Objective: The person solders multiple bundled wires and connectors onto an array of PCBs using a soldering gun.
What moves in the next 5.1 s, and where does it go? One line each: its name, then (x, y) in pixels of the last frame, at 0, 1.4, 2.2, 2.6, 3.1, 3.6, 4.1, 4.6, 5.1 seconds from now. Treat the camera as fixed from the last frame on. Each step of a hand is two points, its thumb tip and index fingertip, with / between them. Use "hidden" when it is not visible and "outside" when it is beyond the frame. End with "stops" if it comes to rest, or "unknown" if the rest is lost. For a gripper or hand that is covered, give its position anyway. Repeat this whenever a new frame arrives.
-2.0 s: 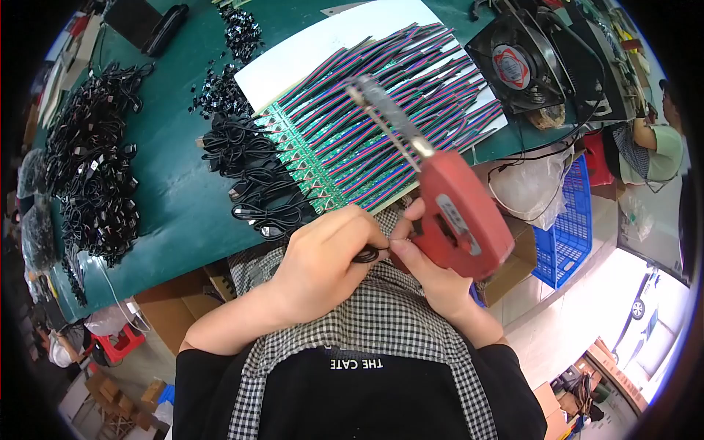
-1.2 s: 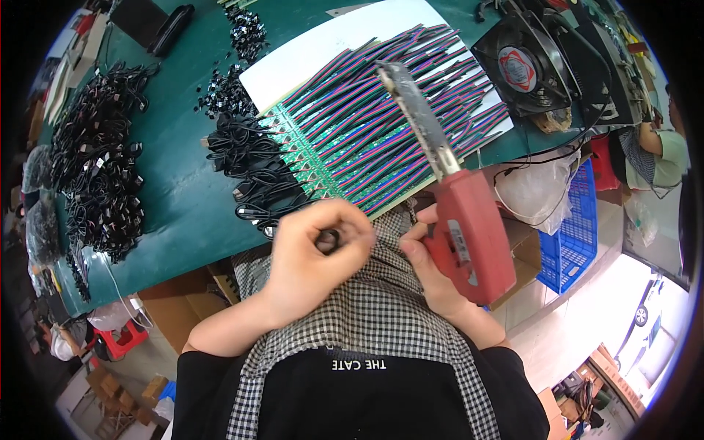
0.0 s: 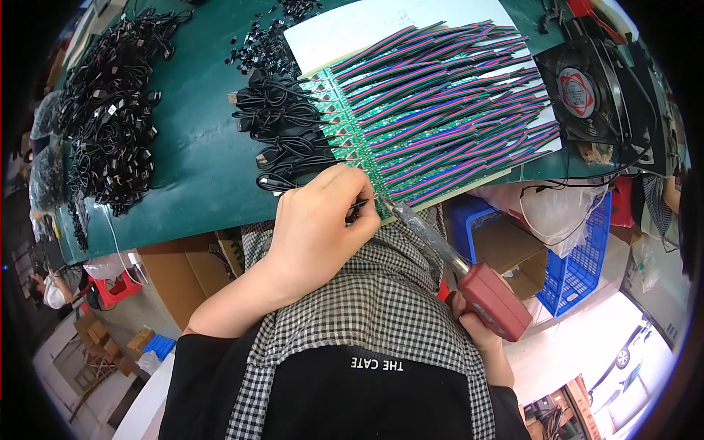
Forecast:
red soldering gun: (484, 291) (491, 292) (499, 290) (495, 290) (494, 291) (521, 277) (519, 266) (527, 266) (527, 253)
bundled black USB cable: (354, 211) (362, 218) hidden hidden hidden hidden (296, 207) stops
bundled black USB cable: hidden hidden hidden hidden hidden hidden (159, 44) (195, 88) (239, 146)
left hand: (364, 207)/(358, 202) (360, 205)/(368, 198) (352, 211)/(371, 200) (352, 223)/(368, 210) (356, 224)/(370, 210) (365, 221)/(369, 214) (173, 53)/(159, 48) (206, 84)/(196, 91) (258, 145)/(265, 141)
right hand: (446, 311)/(459, 283) (463, 327)/(469, 273) (471, 325)/(477, 267) (468, 324)/(475, 271) (459, 325)/(469, 277) (501, 308)/(501, 261) (501, 300)/(498, 259) (507, 300)/(506, 257) (482, 278)/(509, 239)

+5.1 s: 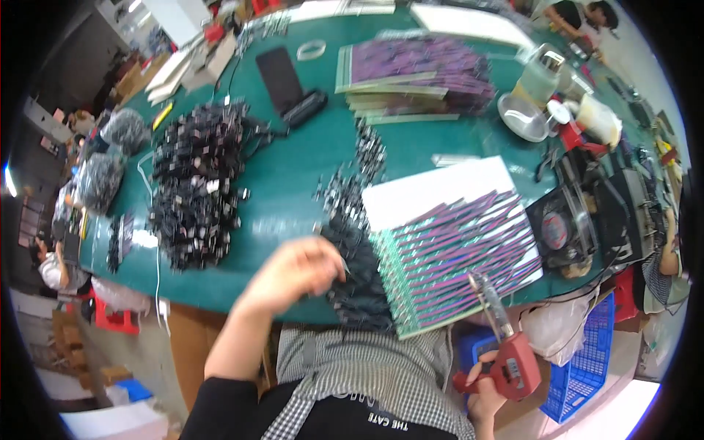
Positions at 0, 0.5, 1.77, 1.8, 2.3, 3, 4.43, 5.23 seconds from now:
red soldering gun: (513, 355) (489, 350) (482, 396) (482, 396) (488, 393) (494, 388) (478, 398) (479, 399)
bundled black USB cable: (322, 267) (416, 348) (391, 334) (391, 334) (393, 333) (383, 329) hidden hidden
left hand: (336, 270)/(340, 269) (433, 357)/(434, 357) (397, 329)/(397, 327) stops
right hand: (477, 376)/(499, 348) (431, 359)/(451, 341) (446, 416)/(460, 388) (445, 416)/(460, 388) (460, 417)/(466, 383) (472, 415)/(475, 379) (446, 422)/(464, 386) (450, 421)/(464, 386)

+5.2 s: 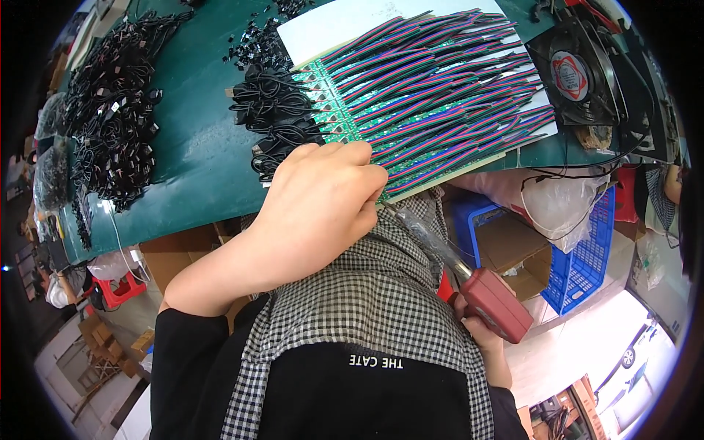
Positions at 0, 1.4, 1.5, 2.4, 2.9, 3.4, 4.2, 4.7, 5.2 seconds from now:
red soldering gun: (487, 294) (496, 6) (493, 6) outside (463, 9) (648, 225) (641, 214) (624, 254) (547, 127)
green PCB panel with colored wires: (416, 106) (401, 117) (396, 118) (391, 125) (376, 123) (238, 162) (222, 270) hidden hidden
left hand: (361, 201)/(362, 196) (339, 177)/(324, 114) (333, 181)/(316, 118) (351, 186)/(308, 95) (301, 119)/(284, 83) (176, 153)/(179, 146) (168, 290)/(166, 293) outside (288, 80)/(278, 56)
right hand: (454, 324)/(468, 275) (527, 22)/(471, 2) (525, 23)/(471, 2) (494, 10)/outside (487, 17)/(438, 0) (631, 222)/(641, 208) (636, 213)/(647, 209) (605, 250)/(615, 233) (565, 160)/(524, 104)

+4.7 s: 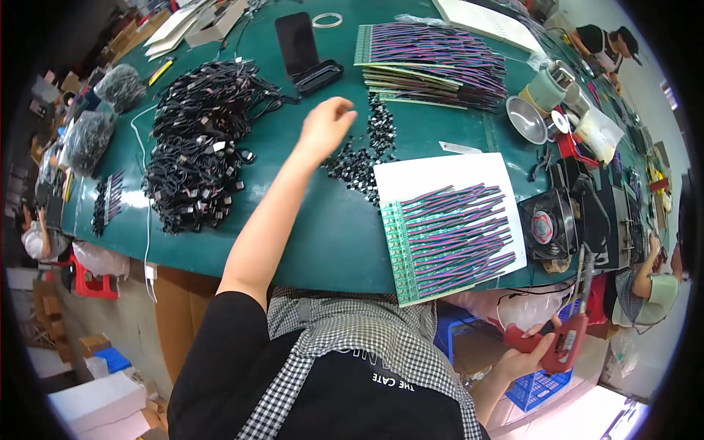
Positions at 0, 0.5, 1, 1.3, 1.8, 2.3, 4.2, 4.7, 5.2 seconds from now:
red soldering gun: (567, 335) (515, 260) (509, 263) (505, 269) (466, 281) (463, 294) (463, 297) stops
left hand: (352, 121)/(350, 110) (360, 199)/(360, 179) (371, 217)/(372, 208) (374, 209)/(372, 217) stops
right hand: (550, 335)/(560, 324) (522, 280)/(504, 245) (514, 280)/(500, 246) (505, 295)/(492, 261) (438, 303)/(443, 280) (427, 320)/(440, 284) (429, 319)/(446, 281) (430, 318)/(445, 283) (425, 324)/(445, 287)

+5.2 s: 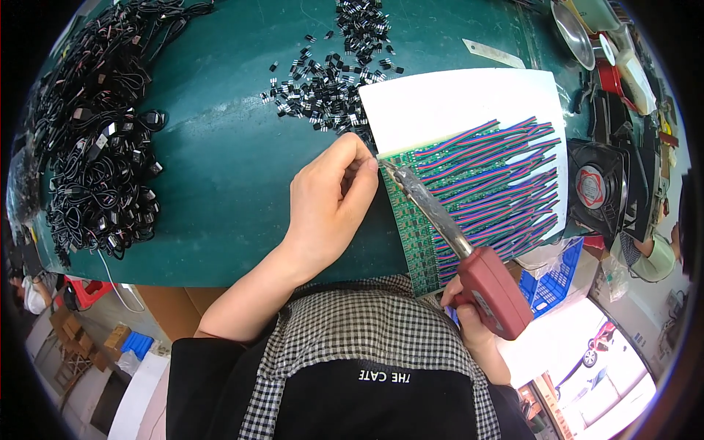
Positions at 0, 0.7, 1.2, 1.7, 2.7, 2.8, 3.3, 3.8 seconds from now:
red soldering gun: (488, 279) (491, 282) (490, 281) (490, 278) (496, 285) (497, 284) (503, 284) (505, 283)
left hand: (367, 162)/(365, 174) (367, 163)/(365, 174) (367, 162)/(365, 173) (366, 163)/(364, 175) (366, 163)/(364, 174) (369, 164)/(363, 174) (315, 142)/(313, 139) (280, 115)/(271, 104)
right hand: (443, 309)/(468, 256) (448, 311)/(470, 256) (445, 308)/(469, 258) (447, 308)/(472, 252) (453, 313)/(474, 254) (459, 314)/(477, 252) (475, 315)/(479, 259) (475, 321)/(476, 264)

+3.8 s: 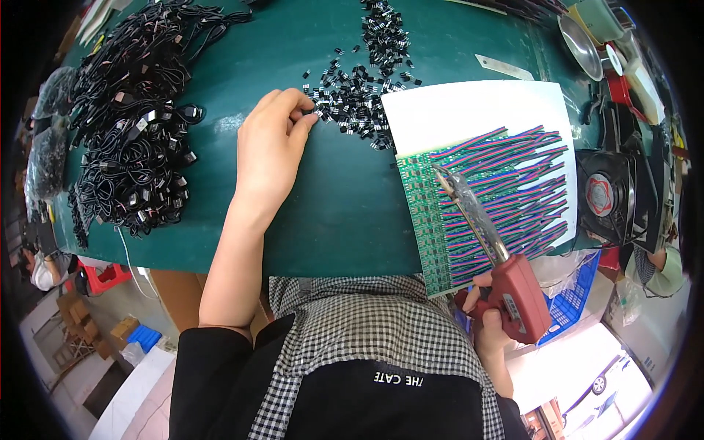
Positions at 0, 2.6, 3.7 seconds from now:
red soldering gun: (516, 286) (494, 293) (517, 288)
small black three-pin component: (315, 111) (399, 174) (396, 175)
left hand: (311, 118)/(304, 107) (397, 174)/(383, 157) (301, 115)/(299, 108)
right hand: (485, 323)/(489, 269) (451, 317)/(477, 273) (488, 328)/(486, 273)

